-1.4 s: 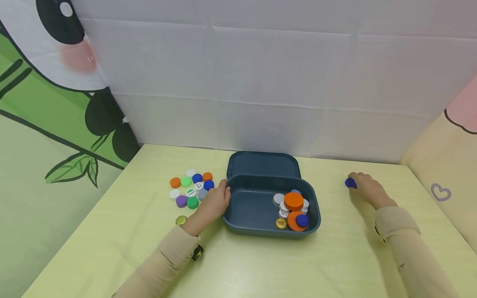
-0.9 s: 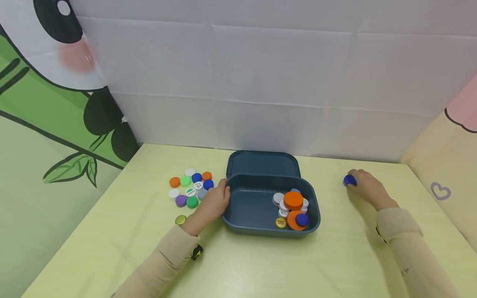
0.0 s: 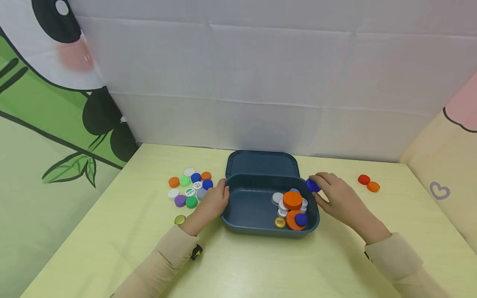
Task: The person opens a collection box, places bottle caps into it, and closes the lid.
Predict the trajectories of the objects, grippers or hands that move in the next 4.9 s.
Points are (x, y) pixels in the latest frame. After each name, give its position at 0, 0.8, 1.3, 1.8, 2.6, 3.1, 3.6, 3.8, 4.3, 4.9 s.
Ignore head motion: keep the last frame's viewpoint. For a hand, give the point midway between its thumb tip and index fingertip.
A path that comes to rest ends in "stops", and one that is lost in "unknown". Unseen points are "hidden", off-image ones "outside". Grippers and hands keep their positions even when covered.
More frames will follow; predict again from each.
blue bottle cap: (313, 185) (286, 206) (286, 212) (280, 217) stops
small orange bottle cap: (373, 187) (373, 187) (373, 187) (373, 187) (373, 187) (372, 176) (371, 169) (371, 170) (372, 170) (351, 167)
right hand: (305, 187) (283, 205) (282, 211) (281, 210) (316, 169) (350, 165) (359, 174) (359, 176) (360, 175) (339, 169)

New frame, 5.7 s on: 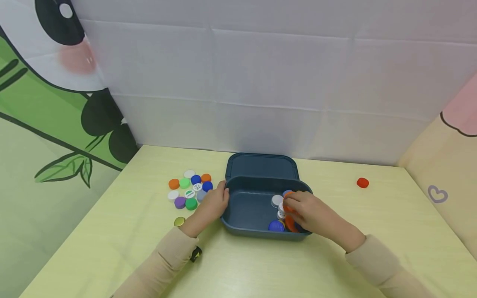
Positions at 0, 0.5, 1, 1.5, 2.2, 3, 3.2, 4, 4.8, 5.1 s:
small orange bottle cap: (288, 208) (280, 217) (277, 223) stops
red bottle cap: (362, 183) (362, 183) (362, 183) (362, 183) (363, 186) (363, 188) (363, 188) (362, 186) (314, 194) (299, 207)
right hand: (282, 211) (274, 219) (270, 224) (282, 207) (336, 180) (351, 187) (351, 187) (351, 186) (307, 196) (291, 211)

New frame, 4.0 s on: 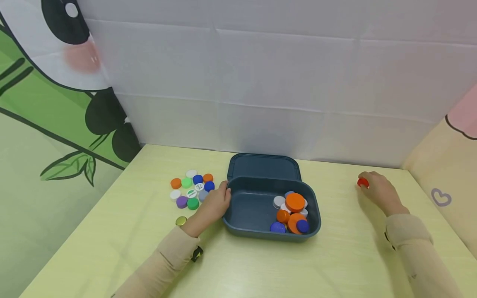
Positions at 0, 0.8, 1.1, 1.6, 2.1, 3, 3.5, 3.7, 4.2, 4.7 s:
red bottle cap: (363, 182) (318, 190) (304, 203) (296, 217) (295, 219) (289, 230) stops
left hand: (223, 186) (223, 186) (223, 186) (223, 186) (223, 186) (223, 185) (216, 186) (202, 188) (185, 206) (185, 208)
right hand: (352, 182) (310, 193) (296, 207) (288, 215) (288, 217) (306, 195) (304, 200) (304, 200) (303, 204) (303, 205)

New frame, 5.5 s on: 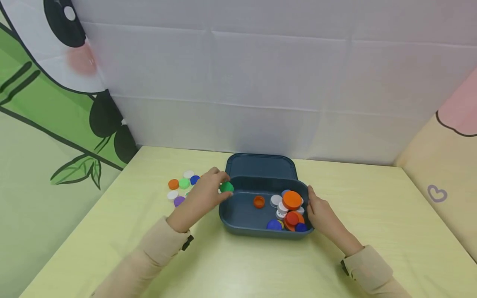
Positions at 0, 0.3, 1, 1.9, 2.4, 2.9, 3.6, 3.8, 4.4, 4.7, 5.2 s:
dark green bottle cap: (227, 189) (243, 201) (243, 216) (236, 221) stops
dark red bottle cap: (207, 205) (207, 205) (207, 205) (207, 205) (207, 205) (206, 193) (240, 197) (242, 201) (240, 210) (239, 209) (237, 208)
left hand: (225, 188) (241, 204) (238, 213) (202, 200) (202, 206) (202, 194) (236, 198) (237, 201) (234, 205) (235, 204) (206, 188)

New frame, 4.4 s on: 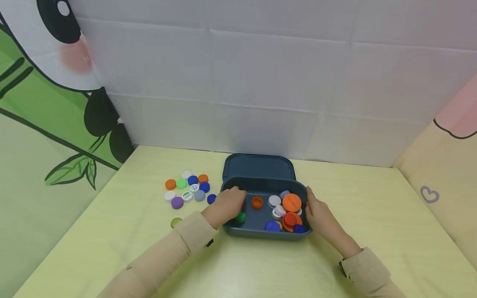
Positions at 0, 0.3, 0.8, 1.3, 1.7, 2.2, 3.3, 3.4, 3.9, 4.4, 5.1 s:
dark blue bottle cap: (212, 199) (212, 199) (212, 199) (214, 198) (215, 199) (216, 183) hidden hidden (237, 211) stops
left hand: (236, 201) (237, 200) (208, 186) (207, 196) (208, 195) (211, 184) (239, 204) (240, 203) (217, 182) (197, 191) (197, 189)
right hand: (300, 195) (300, 195) (300, 195) (300, 195) (299, 194) (299, 194) (302, 186) (301, 186) (300, 191) stops

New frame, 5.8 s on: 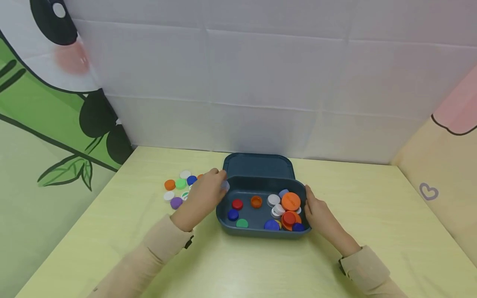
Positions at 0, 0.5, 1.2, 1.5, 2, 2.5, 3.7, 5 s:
gray-blue bottle cap: (225, 186) (244, 206) stops
left hand: (220, 186) (239, 203) (240, 207) (229, 198) (190, 204) (177, 217) (177, 220) (232, 202)

